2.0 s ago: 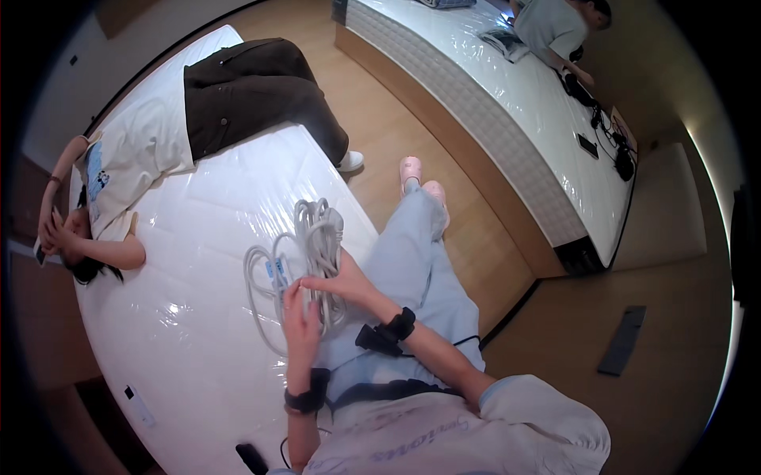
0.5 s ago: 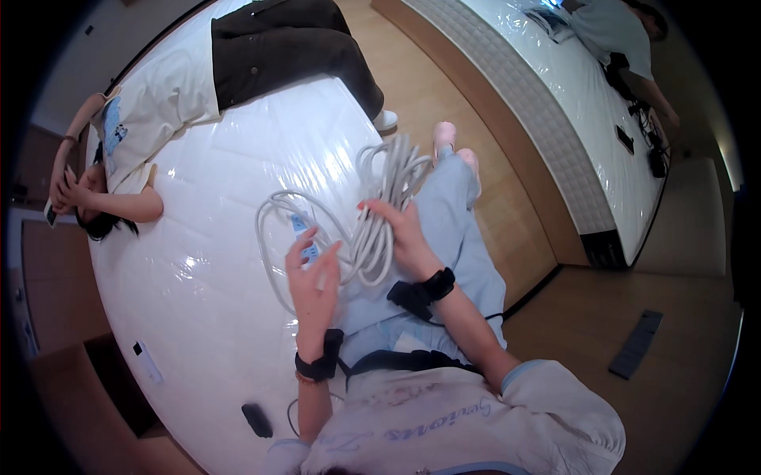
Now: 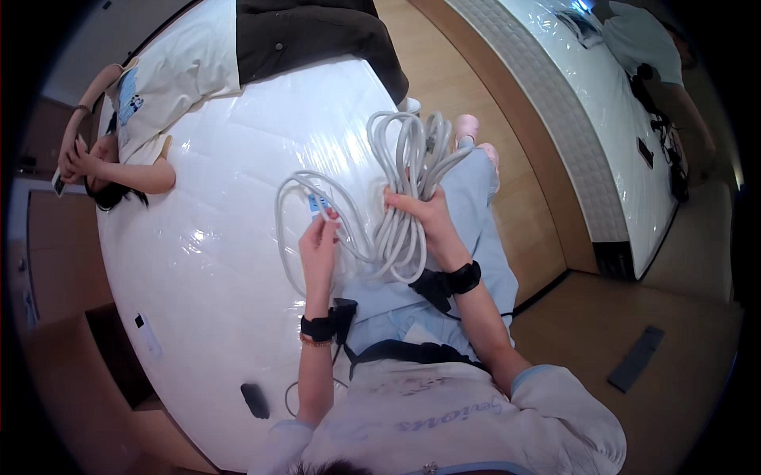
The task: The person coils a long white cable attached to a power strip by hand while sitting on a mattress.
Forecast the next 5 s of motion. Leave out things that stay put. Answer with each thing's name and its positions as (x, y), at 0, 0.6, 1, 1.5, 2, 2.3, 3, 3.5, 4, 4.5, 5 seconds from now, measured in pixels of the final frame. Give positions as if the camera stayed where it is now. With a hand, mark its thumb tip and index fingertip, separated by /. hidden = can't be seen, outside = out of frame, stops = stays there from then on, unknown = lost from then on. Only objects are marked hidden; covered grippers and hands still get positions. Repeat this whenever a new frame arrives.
white power strip with long cable: (405, 196) (464, 170) (433, 181) (385, 195) (389, 192) (395, 192) (395, 199) (390, 195) (410, 190) (385, 193) (388, 194)
left hand: (328, 222)/(332, 214) (260, 255)/(236, 245) (354, 229)/(364, 221) (377, 242)/(378, 214) (362, 225)/(357, 206) (345, 220)/(344, 210) (345, 223)/(352, 217) (363, 243)/(366, 209) (307, 245)/(309, 237) (368, 251)/(364, 225) (294, 254)/(290, 250)
right hand: (391, 196)/(393, 184) (445, 169)/(446, 161) (420, 189)/(428, 168) (373, 216)/(376, 195) (383, 214)/(384, 188) (387, 209)/(386, 187) (390, 204)/(384, 183) (371, 210)/(375, 193) (396, 195)/(393, 183) (372, 207)/(377, 187) (377, 204)/(381, 185)

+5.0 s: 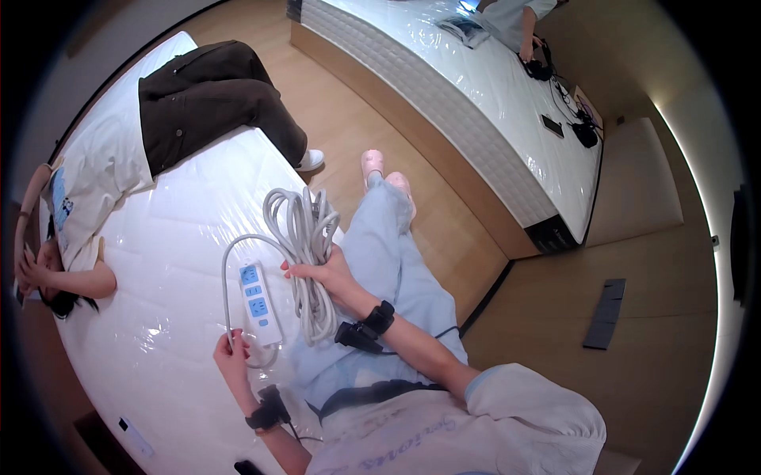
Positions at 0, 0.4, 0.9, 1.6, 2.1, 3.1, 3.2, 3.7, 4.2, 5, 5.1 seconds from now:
white power strip with long cable: (304, 255) (305, 260) (292, 269) (298, 271) (257, 300) (268, 286) (265, 281) (263, 288) (259, 283) stops
left hand: (238, 331)/(233, 328) (206, 324)/(200, 306) (285, 306)/(279, 281) (286, 303)/(285, 302) (245, 321)/(231, 319) (263, 316)/(237, 300) (290, 317)/(273, 302) (249, 316)/(261, 315) (265, 314)/(275, 312) (264, 307)/(258, 287) (266, 307)/(260, 289)
right hand: (293, 269)/(294, 250) (297, 268)/(296, 252) (291, 282)/(280, 267) (291, 282)/(280, 263) (255, 310)/(257, 278) (299, 259)/(305, 259) (287, 275)/(294, 275) (293, 272)/(301, 273) (278, 299)/(285, 286) (281, 316)/(271, 308) (282, 314)/(272, 308)

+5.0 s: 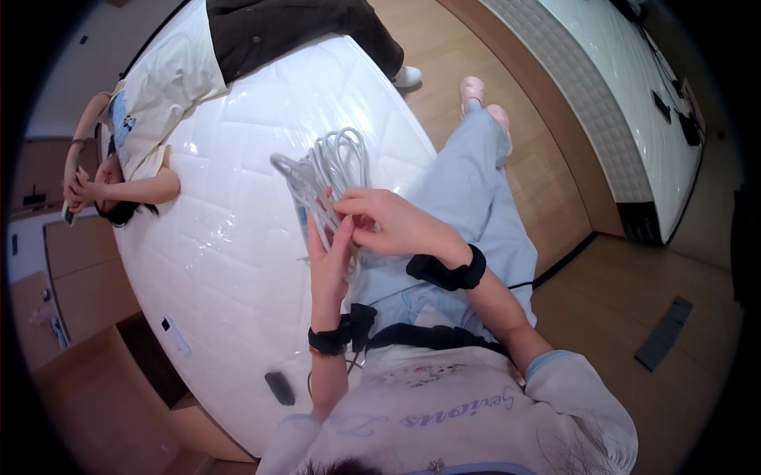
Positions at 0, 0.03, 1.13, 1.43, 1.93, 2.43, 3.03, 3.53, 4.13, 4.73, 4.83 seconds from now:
white power strip with long cable: (331, 188) (330, 188) (330, 204) (333, 197) (334, 196) (326, 199) (331, 207) (322, 195) (323, 209) (307, 202) (305, 207)
left hand: (333, 217)/(330, 195) (334, 218)/(331, 197) (295, 224)/(299, 223) (325, 220)/(325, 219) (300, 211)/(301, 206) (306, 220)/(309, 217) (327, 227)/(322, 221) (336, 220)/(338, 215) (309, 232)/(316, 241) (310, 223)/(315, 219) (312, 227)/(317, 226)
right hand: (349, 229)/(340, 219) (351, 228)/(341, 219) (352, 217)/(378, 216) (362, 217)/(386, 214) (355, 216)/(373, 207) (346, 241)/(354, 221) (373, 196)/(383, 197) (345, 253)/(342, 236) (354, 198)/(364, 202) (330, 263)/(316, 224) (333, 248)/(323, 212)

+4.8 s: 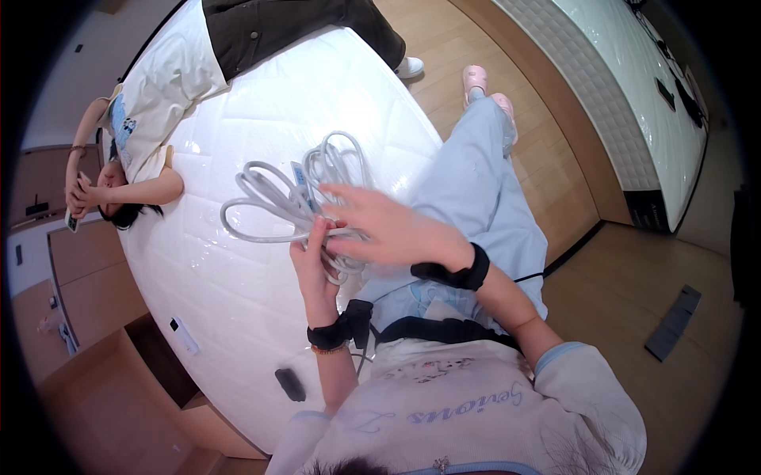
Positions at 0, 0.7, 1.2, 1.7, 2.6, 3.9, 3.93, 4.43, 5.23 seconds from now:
white power strip with long cable: (309, 202) (315, 216) (321, 211) (310, 203) (304, 246) (295, 211) (295, 209) (284, 226) (285, 252)
left hand: (317, 221)/(323, 220) (330, 232)/(324, 228) (321, 226)/(319, 225) (325, 225)/(315, 218) (276, 291)/(286, 263) (312, 226)/(315, 221) (307, 227)/(312, 220) (293, 233)/(305, 218) (297, 272)/(291, 258)
right hand: (339, 242)/(328, 205) (351, 215)/(369, 197) (366, 216)/(367, 188) (340, 263)/(333, 238) (353, 203)/(372, 212) (328, 233)/(314, 201) (328, 236)/(312, 204) (319, 253)/(299, 220) (335, 242)/(358, 227)

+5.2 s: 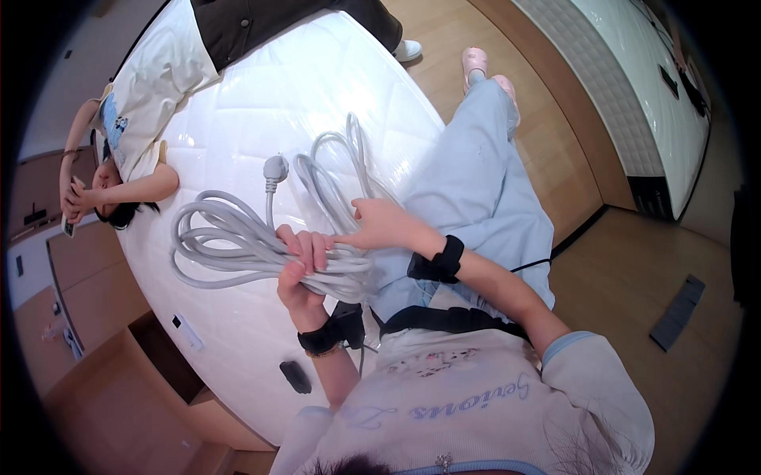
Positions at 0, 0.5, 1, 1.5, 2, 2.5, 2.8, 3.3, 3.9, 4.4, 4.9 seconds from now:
white power strip with long cable: (285, 243) (290, 212) (301, 201) (295, 229) (304, 219) (313, 204) (299, 232) (298, 234) (297, 218) (287, 216) (334, 170)
left hand: (298, 266)/(291, 251) (312, 223)/(303, 219) (341, 224)/(320, 208) (308, 247)/(302, 225) (319, 225)/(312, 217) (335, 229)/(328, 210) (301, 235)/(304, 222) (299, 241)/(299, 228) (316, 233)/(308, 213) (319, 226)/(315, 206) (298, 191)/(331, 169)
right hand: (337, 231)/(360, 214) (342, 212)/(331, 196) (347, 231)/(336, 213) (370, 175)/(387, 169) (367, 166)/(374, 181) (350, 245)/(349, 208) (350, 222)/(353, 185) (364, 184)/(368, 182) (342, 226)/(348, 219) (337, 263)/(335, 216) (350, 226)/(340, 194)

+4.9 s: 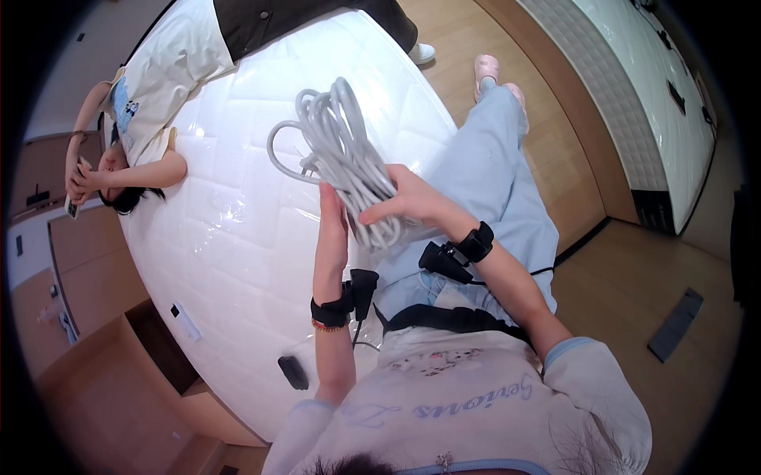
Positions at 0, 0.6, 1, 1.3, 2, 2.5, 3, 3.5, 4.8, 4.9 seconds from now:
white power strip with long cable: (347, 166) (372, 145) (338, 179) (343, 184) (327, 211) (321, 217) (334, 192) (320, 189) (321, 200) (320, 199)
left hand: (311, 184)/(344, 165) (351, 192)/(314, 181) (327, 210)/(314, 206) (354, 198)/(330, 192) (321, 252)/(325, 209) (309, 263)/(314, 215) (323, 206)/(302, 197) (309, 205)/(338, 190) (351, 197)/(344, 183) (364, 197)/(341, 179)
right hand: (362, 221)/(352, 190) (373, 191)/(370, 154) (355, 214)/(374, 174) (380, 167)/(386, 168) (361, 172)/(348, 183) (359, 195)/(361, 184) (398, 139)/(403, 127) (344, 247)/(340, 220) (357, 185)/(349, 172) (353, 185)/(344, 174)

